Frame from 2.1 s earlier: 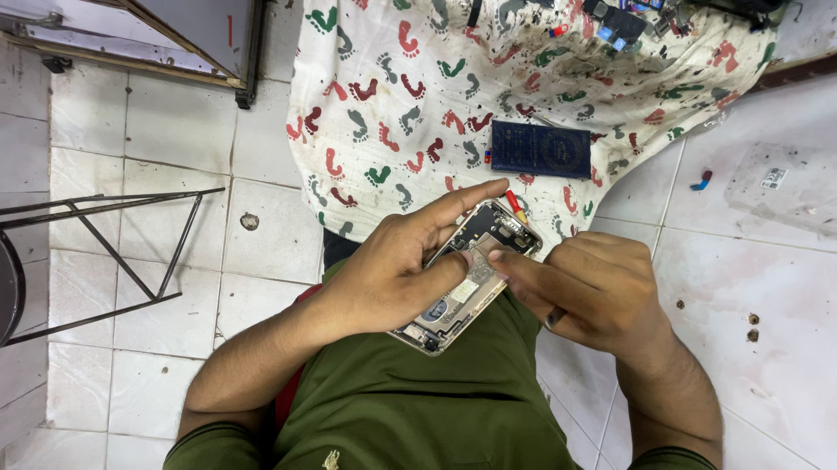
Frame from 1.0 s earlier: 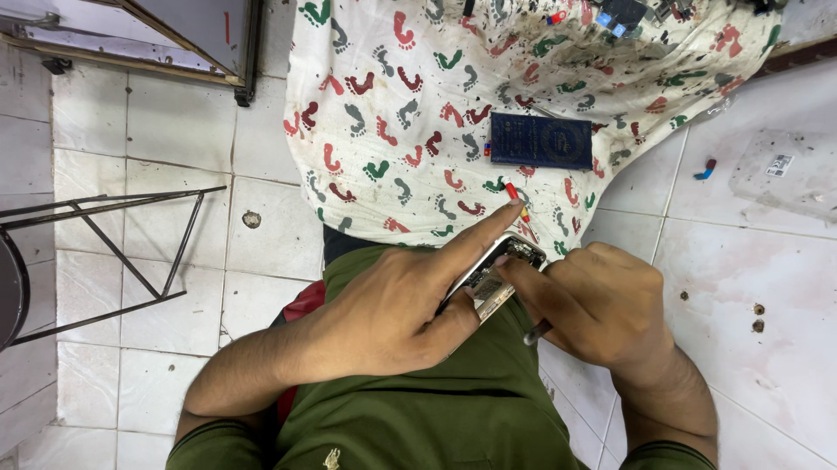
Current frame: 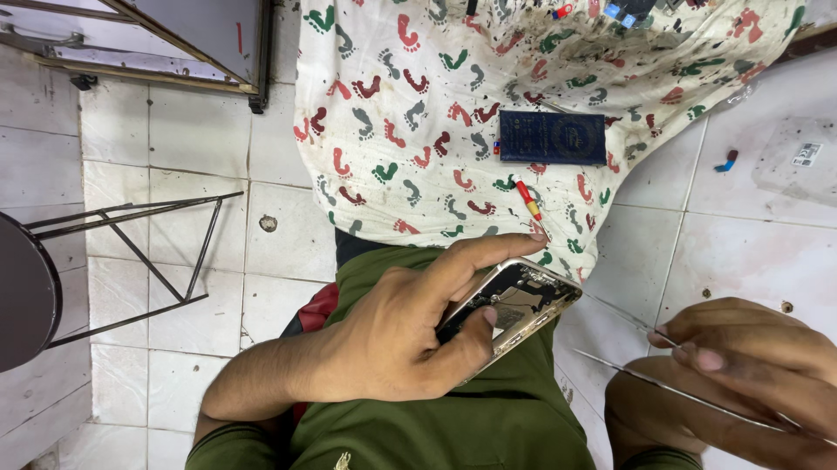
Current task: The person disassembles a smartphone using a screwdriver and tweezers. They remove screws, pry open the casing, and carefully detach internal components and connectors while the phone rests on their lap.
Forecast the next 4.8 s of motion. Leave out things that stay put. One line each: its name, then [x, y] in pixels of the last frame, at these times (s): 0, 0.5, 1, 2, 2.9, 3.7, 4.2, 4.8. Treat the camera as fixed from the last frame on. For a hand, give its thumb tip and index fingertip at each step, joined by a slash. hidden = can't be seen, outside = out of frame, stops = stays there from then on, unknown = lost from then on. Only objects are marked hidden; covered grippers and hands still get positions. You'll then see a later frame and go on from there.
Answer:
opened gold smartphone chassis: [507, 317] [508, 327] [501, 346] [502, 338] [508, 298] [508, 310] [513, 295] [519, 252]
metal tweezers: [700, 398] [652, 352] [619, 357] [589, 364] [569, 347] [564, 352] [561, 354] [556, 341]
left hand: [473, 324]/[517, 234] [475, 334]/[517, 225] [456, 338]/[523, 235] [470, 334]/[525, 223] [487, 314]/[503, 199] [483, 330]/[502, 207] [483, 321]/[499, 207] [506, 350]/[501, 232]
right hand: [688, 410]/[708, 356] [738, 403]/[673, 340] [596, 363]/[642, 336] [592, 400]/[610, 372] [535, 352]/[582, 349] [520, 354]/[541, 364] [520, 346]/[535, 360] [509, 342]/[524, 337]

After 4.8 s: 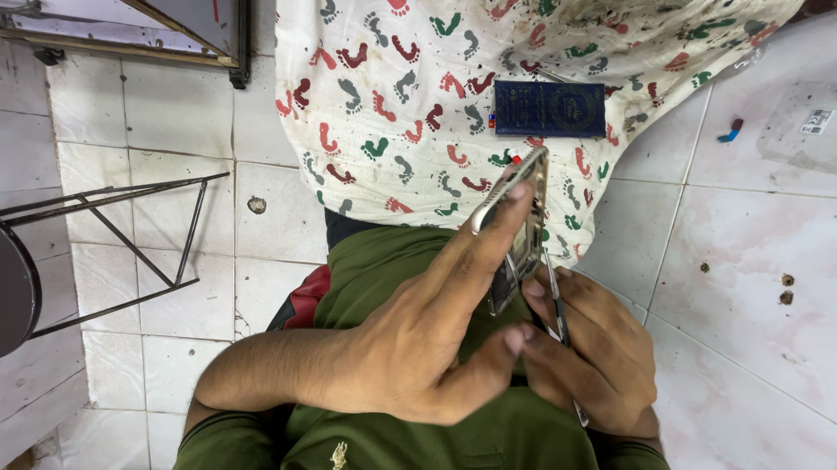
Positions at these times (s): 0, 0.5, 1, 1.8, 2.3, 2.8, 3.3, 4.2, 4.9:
opened gold smartphone chassis: [521, 232] [533, 223] [536, 214] [542, 218] [541, 207] [543, 214] [540, 199] [528, 200] [539, 202]
metal tweezers: [560, 326] [578, 325] [542, 322] [563, 326] [547, 314] [560, 322] [538, 307] [542, 305] [548, 308]
left hand: [506, 339]/[500, 211] [490, 422]/[491, 225] [450, 417]/[477, 200] [453, 428]/[492, 208] [405, 375]/[488, 195] [431, 387]/[494, 196] [411, 351]/[488, 166] [373, 308]/[490, 170] [391, 319]/[493, 176]
right hand: [510, 327]/[525, 323] [530, 325]/[541, 327] [509, 318]/[511, 315] [525, 324]/[527, 322] [520, 298]/[512, 303] [520, 305]/[519, 313] [509, 291]/[505, 288] [506, 290]/[505, 293] [513, 294]/[512, 298]

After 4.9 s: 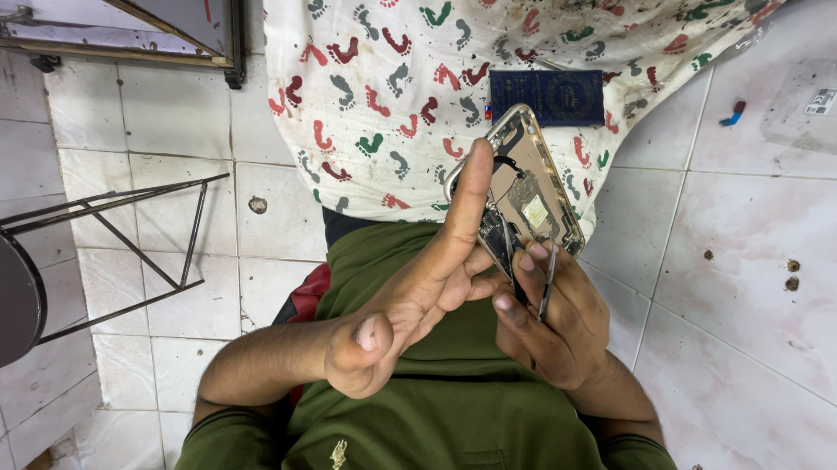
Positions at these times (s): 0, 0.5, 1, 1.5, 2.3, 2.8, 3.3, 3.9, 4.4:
opened gold smartphone chassis: [518, 192] [522, 202] [532, 216] [536, 209] [543, 226] [545, 270] [542, 265] [529, 265] [520, 260]
metal tweezers: [540, 300] [559, 298] [574, 316] [592, 339] [572, 334] [592, 329] [602, 346] [624, 307] [591, 343]
left hand: [362, 314]/[477, 168] [396, 355]/[489, 185] [435, 388]/[498, 218] [471, 418]/[507, 223] [451, 366]/[515, 196] [509, 300]/[514, 186] [496, 289]/[500, 176] [494, 284]/[526, 174] [481, 265]/[499, 147]
right hand: [506, 287]/[504, 291] [516, 292]/[523, 294] unknown

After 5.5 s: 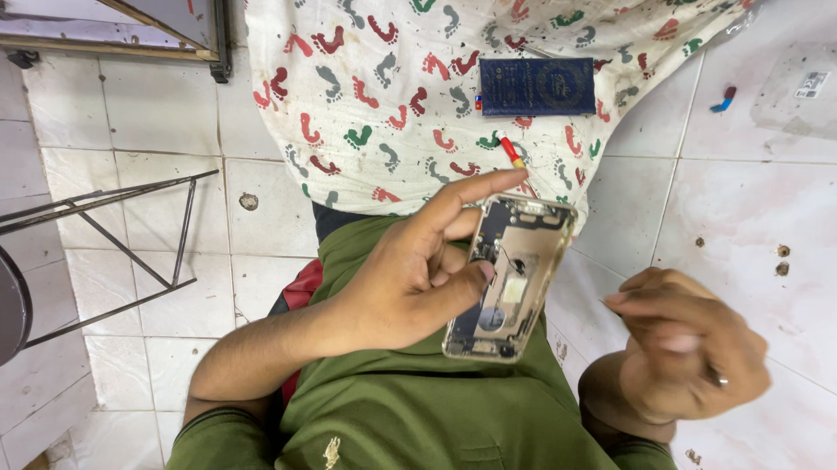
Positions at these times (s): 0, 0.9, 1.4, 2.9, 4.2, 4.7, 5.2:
opened gold smartphone chassis: [510, 279] [450, 221] [473, 237] [472, 261] [489, 283] [490, 284] [495, 290]
red and yellow screwdriver: [513, 154] [520, 135] [602, 182] [672, 293] [659, 317] [640, 308] [654, 293]
left hand: [473, 278]/[508, 172] [414, 217]/[417, 104] [431, 236]/[455, 121] [405, 282]/[446, 137] [451, 291]/[485, 175] [456, 294]/[486, 173] [460, 300]/[491, 178]
right hand: [679, 294]/[634, 282] [518, 148]/[522, 119] [610, 177]/[703, 132] [698, 273]/[834, 235] [666, 315]/[739, 309] [645, 304]/[814, 361] [653, 292]/outside

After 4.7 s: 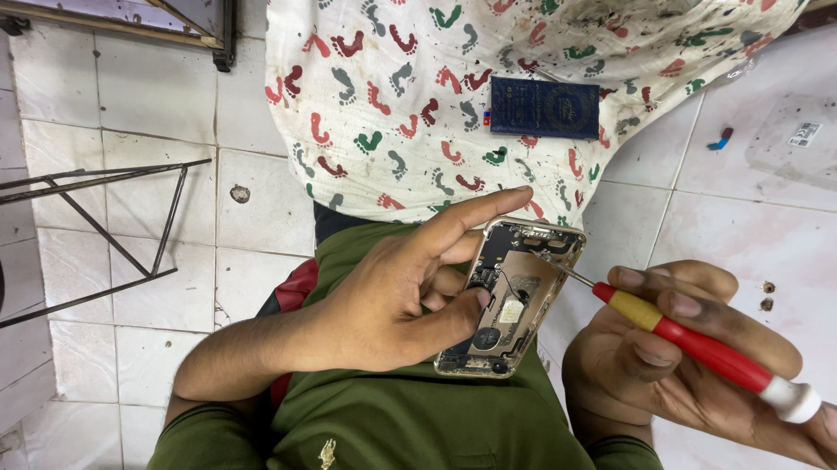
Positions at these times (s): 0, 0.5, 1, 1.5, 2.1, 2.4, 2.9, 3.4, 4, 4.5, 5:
opened gold smartphone chassis: [510, 298] [514, 304] [514, 296] [507, 292] [501, 291] [496, 291] [493, 291] [503, 292] [502, 293] [500, 292] [500, 285]
red and yellow screwdriver: [680, 336] [689, 322] [681, 309] [633, 314] [629, 301] [618, 298] [613, 302] [638, 282] [625, 282] [626, 286] [610, 256]
left hand: [473, 305]/[516, 188] [476, 310]/[520, 193] [478, 305]/[518, 192] [477, 299]/[523, 199] [467, 295]/[517, 206] [463, 294]/[513, 207] [459, 297]/[510, 211] [467, 298]/[515, 207] [477, 298]/[523, 202] [472, 297]/[522, 200] [469, 284]/[517, 185]
right hand: [660, 328]/[813, 392] [666, 316]/outside [658, 302]/[807, 378] [604, 288]/[688, 275] [570, 274]/[625, 249] [558, 294]/[607, 230] [583, 285]/[598, 266] [581, 306]/[583, 227] [601, 281]/[668, 240] [595, 295]/[681, 279] [577, 251]/[690, 237]

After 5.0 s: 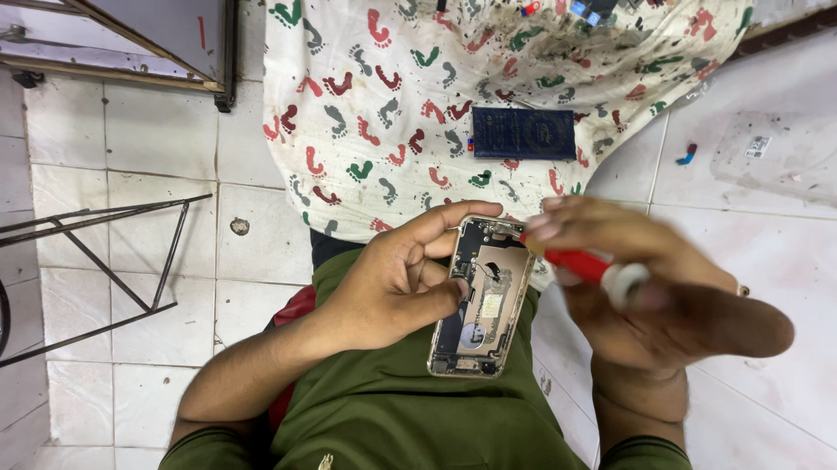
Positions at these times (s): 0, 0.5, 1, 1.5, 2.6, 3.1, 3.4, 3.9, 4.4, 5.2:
opened gold smartphone chassis: [484, 296] [479, 293] [483, 294] [487, 323] [501, 333] [499, 339] [497, 346] [500, 344] [499, 343] [509, 328]
red and yellow screwdriver: [570, 260] [697, 214] [693, 258] [734, 296] [741, 297] [744, 303] [742, 307] [742, 311] [730, 314] [747, 340]
left hand: [455, 297]/[494, 205] [446, 290]/[484, 198] [448, 292]/[482, 194] [458, 303]/[492, 208] [471, 317]/[503, 211] [474, 315]/[501, 206] [473, 318]/[505, 213] [476, 318]/[504, 212] [477, 322]/[503, 211] [479, 335]/[505, 217]
right hand: [545, 258]/[629, 239] [680, 216]/[816, 183] [680, 258]/[823, 264] [754, 312]/[764, 285] [753, 306]/[762, 278] [758, 321]/[769, 283] [757, 329]/[778, 288] [754, 331]/[767, 294] [748, 336]/[748, 297] [763, 369]/[753, 318]

